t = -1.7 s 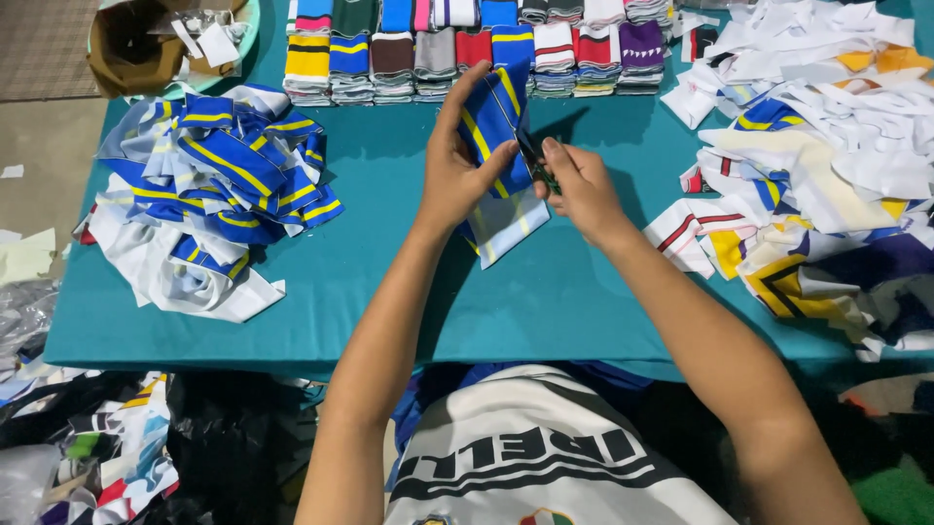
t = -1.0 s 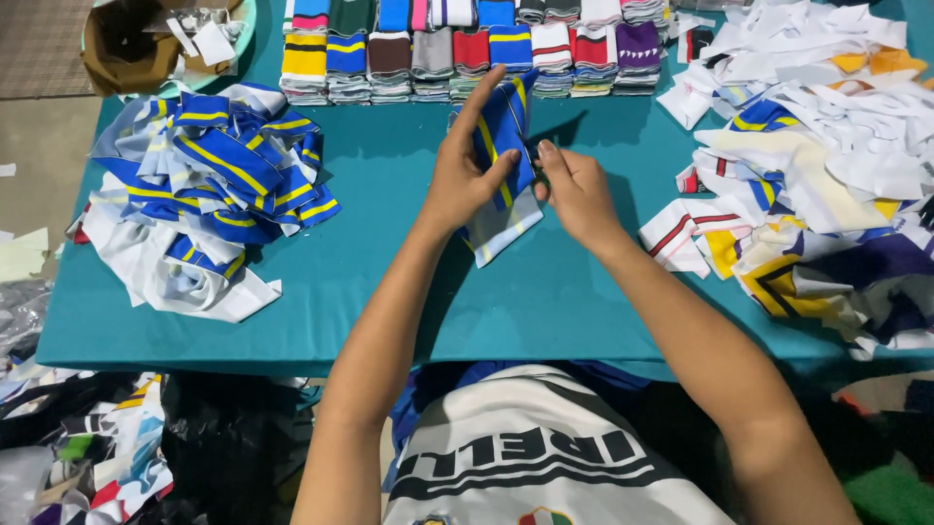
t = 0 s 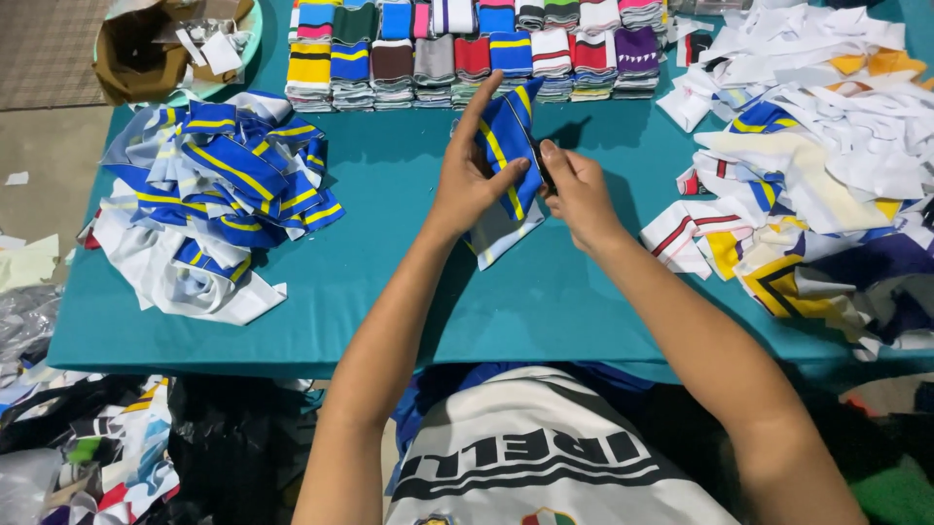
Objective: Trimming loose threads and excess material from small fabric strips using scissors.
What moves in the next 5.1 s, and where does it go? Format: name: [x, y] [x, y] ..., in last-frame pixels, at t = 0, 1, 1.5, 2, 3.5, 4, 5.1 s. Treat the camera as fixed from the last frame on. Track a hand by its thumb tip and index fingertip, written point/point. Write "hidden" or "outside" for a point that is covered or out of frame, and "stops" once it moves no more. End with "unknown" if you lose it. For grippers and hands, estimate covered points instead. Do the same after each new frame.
blue fabric strip with yellow stripes: [509, 155] [513, 154] [516, 154] [521, 160] [536, 180] [549, 169] [631, 144]
red-handled thread snips: [543, 169] [547, 172] [547, 172] [552, 175] [572, 147] [596, 131] [713, 85]
left hand: [526, 156]/[497, 79] [532, 164]/[503, 78] [535, 167]/[507, 78] [539, 170]/[511, 81] [555, 186]/[544, 104] [571, 208]/[556, 120] [564, 195]/[589, 175]
right hand: [544, 146]/[543, 175] [546, 145]/[548, 175] [548, 146]/[552, 179] [552, 143]/[557, 178] [536, 152]/[553, 153] [547, 137]/[561, 117] [680, 103]/[674, 107]

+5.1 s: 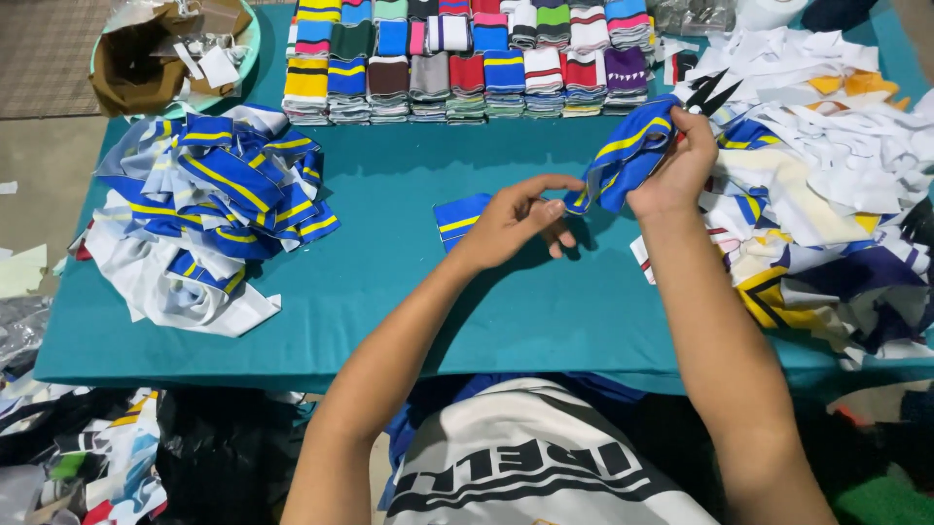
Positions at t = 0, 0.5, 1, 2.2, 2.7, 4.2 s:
blue fabric strip with yellow stripes: [625, 157] [537, 177] [509, 169] [516, 178] [519, 183] [503, 159]
red-handled thread snips: [703, 102] [572, 166] [565, 165] [569, 151] [581, 150] [553, 181]
left hand: [560, 207]/[584, 187] [541, 153]/[565, 186] [503, 143]/[483, 153] [496, 141]/[502, 102] [492, 146]/[510, 122] [506, 155]/[487, 95]
right hand: [672, 119]/[666, 122] [535, 189]/[547, 167] [533, 171]/[538, 171] [542, 156]/[553, 180] [541, 161]/[558, 166] [563, 148]/[532, 196]

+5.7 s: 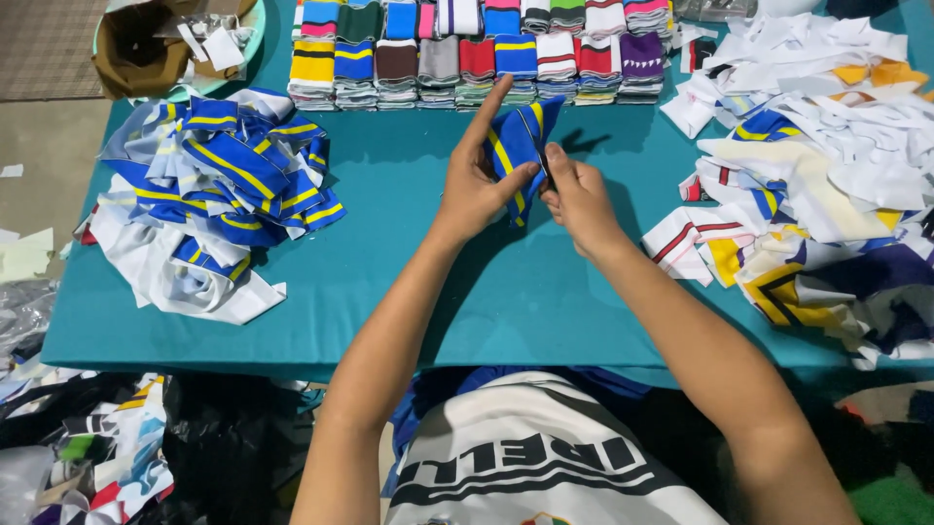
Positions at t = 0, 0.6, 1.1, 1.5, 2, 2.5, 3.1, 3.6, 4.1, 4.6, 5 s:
blue fabric strip with yellow stripes: [520, 149] [522, 153] [523, 153] [525, 154] [526, 157] [529, 160] [529, 166] [537, 140] [510, 130] [609, 154] [550, 182]
red-handled thread snips: [544, 166] [547, 167] [549, 168] [550, 167] [552, 169] [554, 170] [579, 145] [589, 146] [642, 138] [704, 130] [608, 163]
left hand: [536, 160]/[507, 83] [541, 167]/[515, 84] [541, 171]/[517, 85] [544, 172]/[516, 85] [550, 180]/[521, 87] [549, 186]/[529, 90] [515, 144]/[518, 89] [567, 202]/[556, 113] [503, 167]/[473, 82] [512, 136]/[534, 179] [512, 142]/[549, 206]
right hand: [550, 148]/[550, 189] [552, 147]/[558, 186] [552, 146]/[558, 186] [554, 146]/[561, 185] [556, 143]/[564, 184] [559, 143]/[557, 186] [543, 149]/[546, 150] [546, 146]/[562, 164] [556, 206]/[568, 197] [665, 188]/[608, 170] [566, 186]/[580, 192]

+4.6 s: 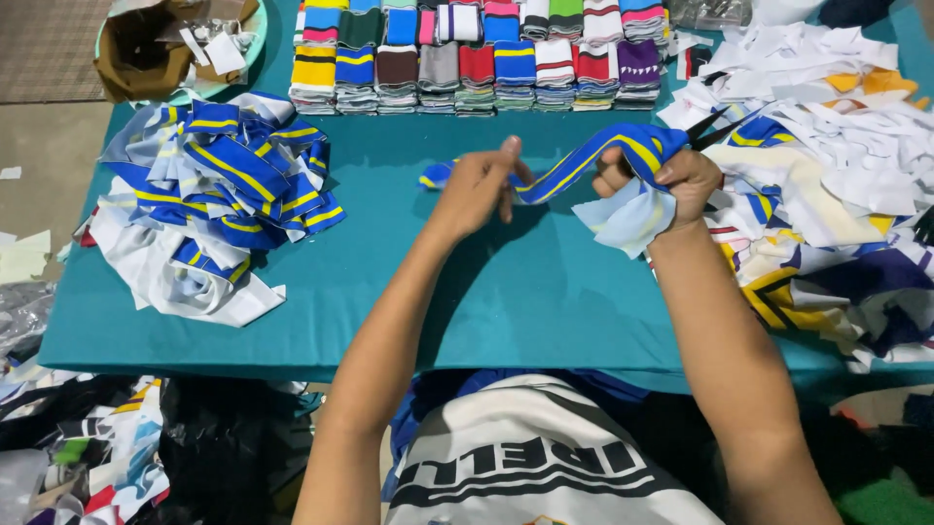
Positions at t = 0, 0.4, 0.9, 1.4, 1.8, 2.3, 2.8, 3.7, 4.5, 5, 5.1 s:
blue fabric strip with yellow stripes: [610, 157] [551, 185] [511, 167] [505, 178] [519, 176] [532, 186] [510, 171] [522, 157] stops
red-handled thread snips: [703, 134] [608, 167] [585, 162] [618, 134] [587, 147] [598, 140] [554, 169] stops
left hand: [513, 140]/[535, 183] [513, 146]/[550, 209] [497, 132]/[498, 147] [511, 147]/[498, 144] [520, 157]/[490, 130] [522, 149]/[525, 124] [513, 147]/[501, 106] [550, 178]/[519, 100] [547, 179]/[516, 98] [552, 186]/[520, 99] [551, 186]/[520, 96]
right hand: [665, 192]/[609, 173] [567, 189]/[581, 195] [547, 165]/[557, 179] [576, 133]/[583, 131] [546, 156]/[557, 158] [555, 151]/[561, 154] [568, 144]/[530, 176] [556, 151]/[556, 184] [559, 149]/[557, 183] [563, 148]/[564, 182] [565, 145]/[566, 181]

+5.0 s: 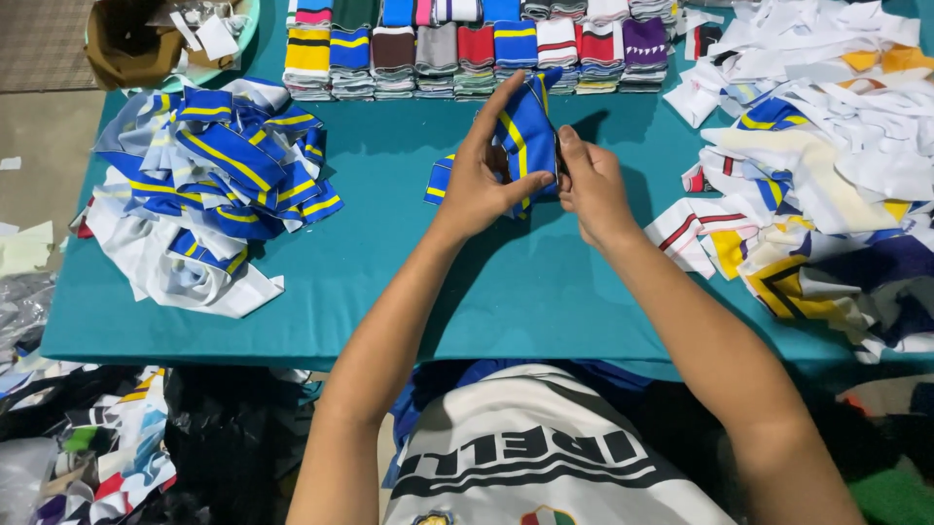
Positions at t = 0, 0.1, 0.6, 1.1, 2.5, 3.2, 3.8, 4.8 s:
blue fabric strip with yellow stripes: [527, 143] [527, 142] [515, 167] [516, 156] [519, 137] [522, 168] [515, 153] [515, 144]
left hand: [551, 172]/[518, 81] [550, 172]/[518, 78] [517, 131]/[507, 91] [528, 143]/[509, 87] [539, 157]/[506, 78] [512, 127]/[519, 105] [536, 150]/[512, 90] [536, 150]/[511, 87]
right hand: [563, 132]/[565, 168] [566, 129]/[567, 167] [550, 136]/[540, 176] [548, 145]/[536, 165] [558, 140]/[556, 169] [548, 145]/[548, 180] [552, 143]/[544, 176] [554, 144]/[543, 165]

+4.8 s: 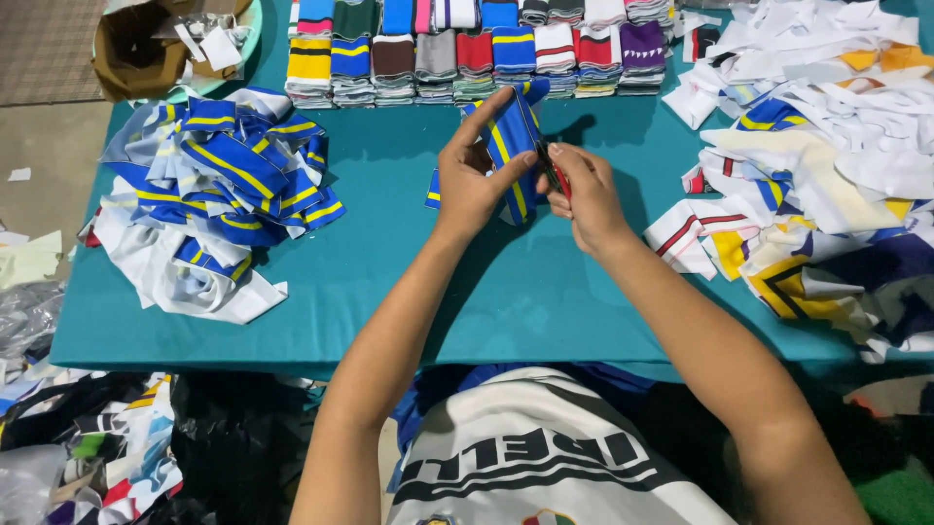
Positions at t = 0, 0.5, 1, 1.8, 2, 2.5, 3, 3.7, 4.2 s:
blue fabric strip with yellow stripes: [512, 149] [512, 147] [514, 149] [522, 151] [523, 150] [527, 151] [531, 156] stops
left hand: [533, 154]/[507, 93] [532, 155]/[507, 93] [535, 154]/[508, 92] [545, 163]/[519, 99] [546, 163]/[518, 98] [548, 167]/[523, 99] [555, 175]/[531, 104] [559, 178]/[535, 106] [560, 182]/[537, 108]
right hand: [551, 148]/[541, 169] [547, 149]/[548, 172] [547, 149]/[543, 172] [554, 142]/[549, 164] [556, 143]/[548, 163] [557, 142]/[550, 161] [562, 137]/[552, 157] stops

